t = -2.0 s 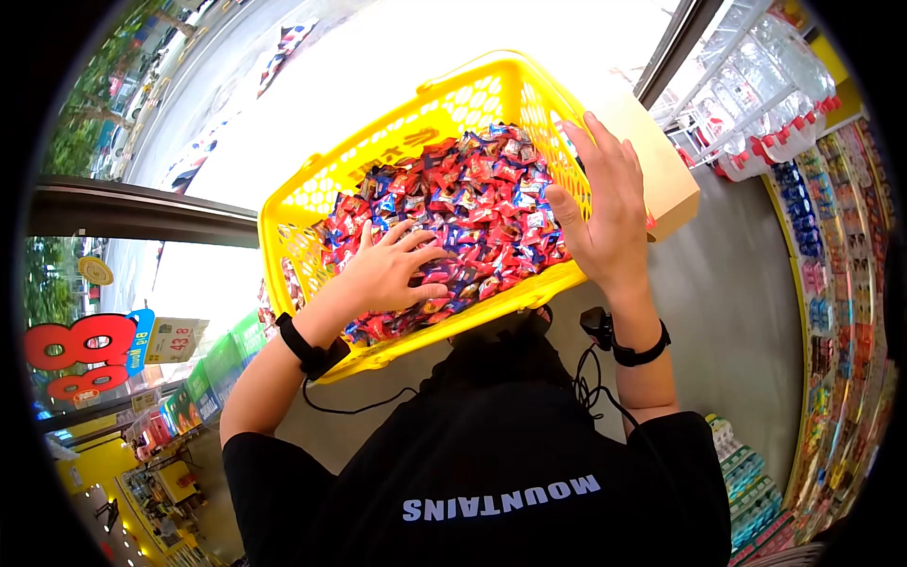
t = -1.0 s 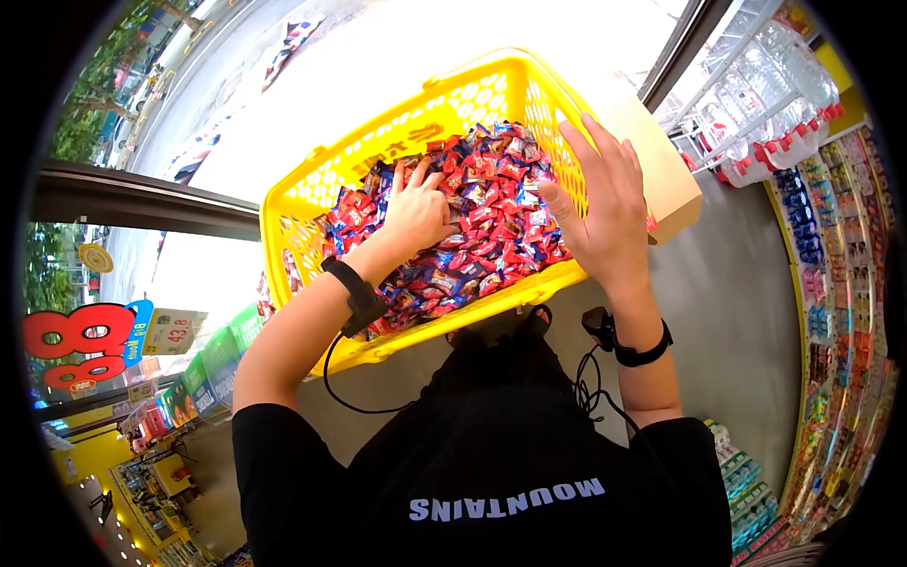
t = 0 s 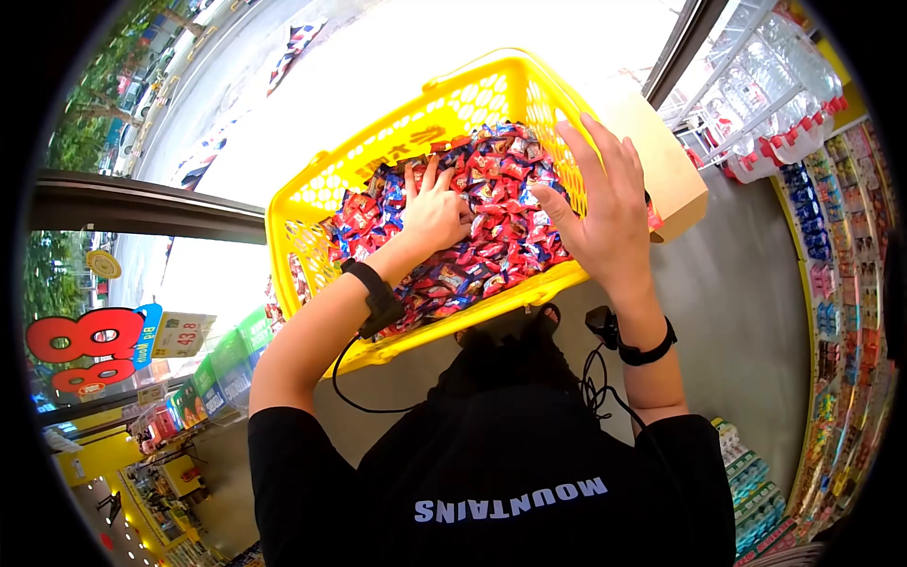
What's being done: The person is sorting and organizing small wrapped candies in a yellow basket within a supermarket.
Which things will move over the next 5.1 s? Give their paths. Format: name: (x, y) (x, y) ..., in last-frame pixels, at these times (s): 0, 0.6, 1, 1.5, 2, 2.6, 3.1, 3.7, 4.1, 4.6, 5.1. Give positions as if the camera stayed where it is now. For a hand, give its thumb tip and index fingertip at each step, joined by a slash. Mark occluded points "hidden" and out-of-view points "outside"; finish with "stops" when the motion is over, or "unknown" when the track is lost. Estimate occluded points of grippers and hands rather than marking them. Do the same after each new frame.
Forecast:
small pink wrapped candy: hidden (493, 213) (482, 199) (506, 216) (526, 209) (531, 200) stops
left hand: (468, 223)/(463, 218) (487, 222)/(482, 216) (470, 213)/(463, 206) (502, 227)/(509, 210) (468, 233)/(466, 216) (438, 240)/(427, 232) (443, 243)/(426, 204) (438, 247)/(433, 219) (440, 230)/(431, 209) (436, 189)/(436, 176) (429, 199)/(422, 192)
right hand: (528, 190)/(563, 128) (529, 190)/(563, 130) (531, 192)/(553, 139) (529, 219)/(535, 206) (535, 204)/(546, 196) stops

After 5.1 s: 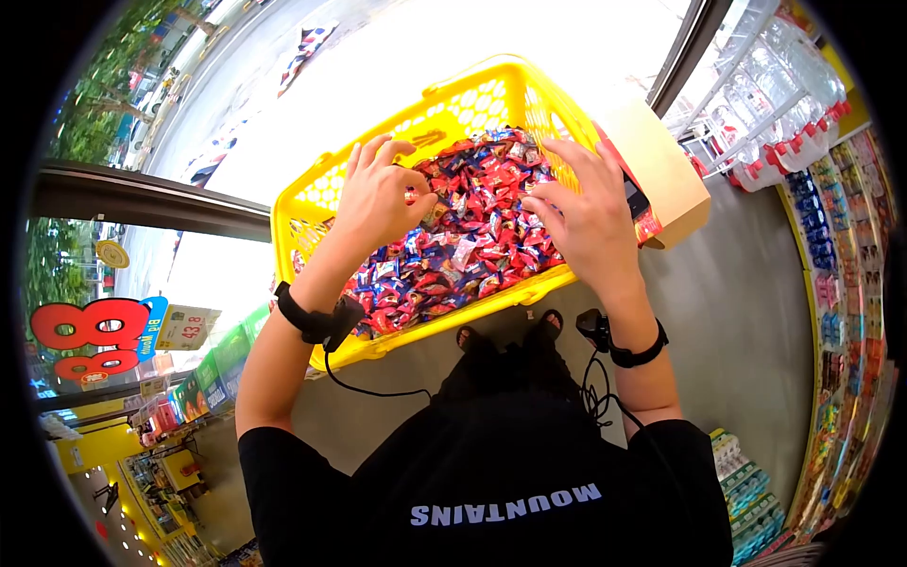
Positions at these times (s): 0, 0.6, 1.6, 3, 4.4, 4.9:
small pink wrapped candy: (523, 200) (488, 231) (428, 324) (281, 362) hidden hidden
small pink wrapped candy: (429, 207) (389, 278) (417, 331) (281, 363) hidden hidden
small pink wrapped candy: hidden hidden hidden hidden (465, 266) (378, 298)
left hand: (427, 200)/(420, 194) (376, 286)/(368, 287) (423, 345)/(409, 323) (285, 364)/(280, 363) (355, 330)/(340, 306) (354, 339)/(331, 309)
right hand: (531, 201)/(543, 196) (494, 234)/(509, 225) (430, 325)/(429, 312) (347, 321)/(344, 312) (474, 261)/(472, 250) (385, 311)/(396, 296)

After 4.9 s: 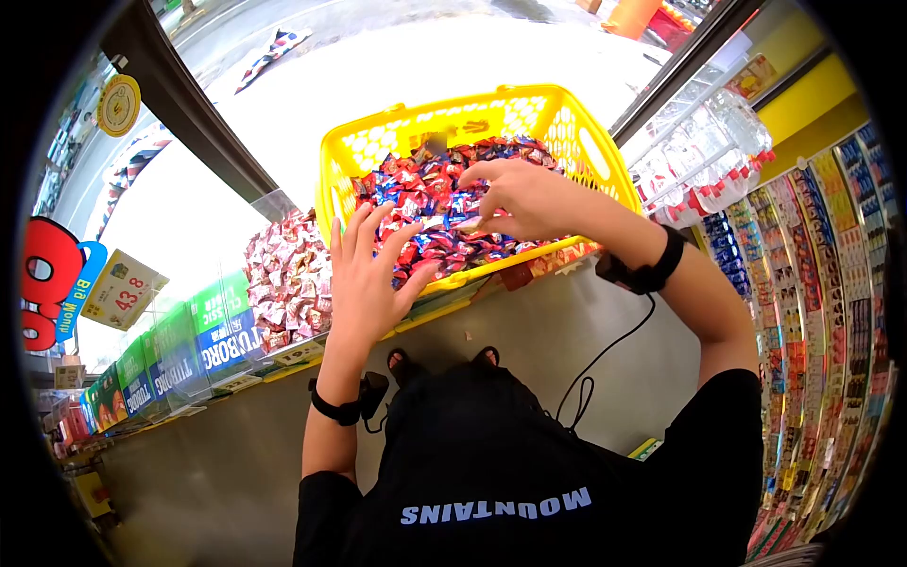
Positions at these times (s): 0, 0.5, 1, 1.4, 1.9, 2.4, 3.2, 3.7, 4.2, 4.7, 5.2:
small pink wrapped candy: (471, 224) (411, 299) (353, 316) (305, 320) hidden hidden hidden hidden hidden hidden hidden
small pink wrapped candy: hidden hidden hidden hidden hidden hidden (432, 215) (411, 259) (346, 290) hidden hidden
left hand: (430, 267)/(413, 230) (408, 307)/(405, 284) (363, 320)/(351, 301) (313, 323)/(301, 311) (318, 290)/(304, 267) (422, 256)/(406, 228) (421, 253)/(407, 223) (401, 265)/(398, 255) (348, 293)/(335, 283) (311, 297)/(303, 302) (375, 267)/(361, 238)
right hand: (480, 234)/(487, 224) (418, 304)/(422, 286) (377, 308)/(360, 291) (410, 262)/(400, 248) (492, 199)/(493, 188) (503, 230)/(504, 209) (450, 209)/(447, 206) (426, 261)/(430, 245) (402, 283)/(408, 271) (409, 278)/(403, 262) (410, 281)/(407, 264)

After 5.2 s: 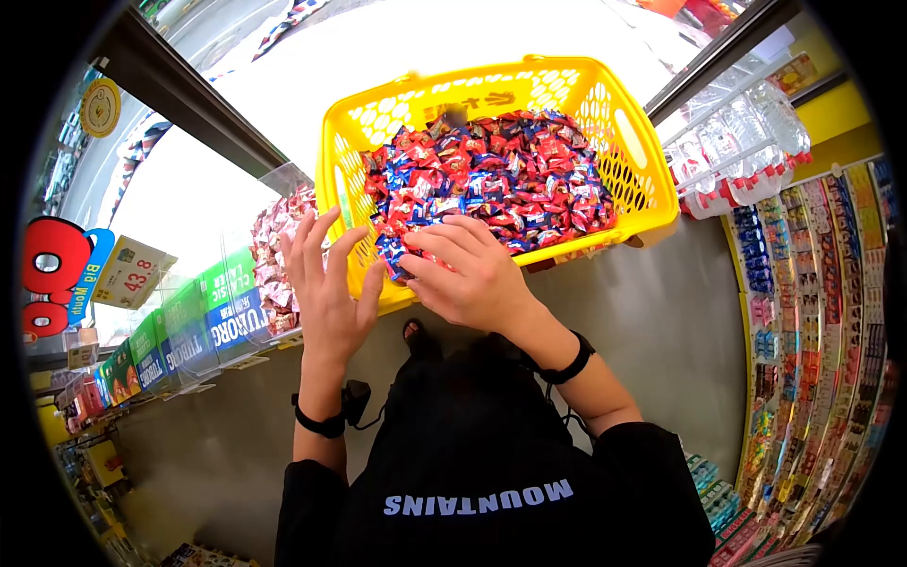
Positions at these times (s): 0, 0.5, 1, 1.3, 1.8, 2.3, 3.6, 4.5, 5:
small pink wrapped candy: (486, 309) (486, 309) (486, 309) (486, 309) (486, 309) (486, 309) (517, 383) (452, 377) (313, 281)
left hand: (378, 261)/(362, 230) (499, 275)/(500, 229) (548, 298)/(570, 267) (543, 355)/(577, 333) (557, 343)/(581, 323) (518, 316)/(531, 306) (531, 378)/(541, 377) (434, 402)/(434, 390) (282, 291)/(276, 288)
right hand: (415, 279)/(411, 261) (555, 262)/(562, 234) (587, 292)/(608, 262) (564, 338)/(589, 316) (572, 356)/(593, 341) (539, 343)/(551, 332) (526, 390)/(542, 389) (449, 406)/(454, 398) (365, 367)/(351, 358)

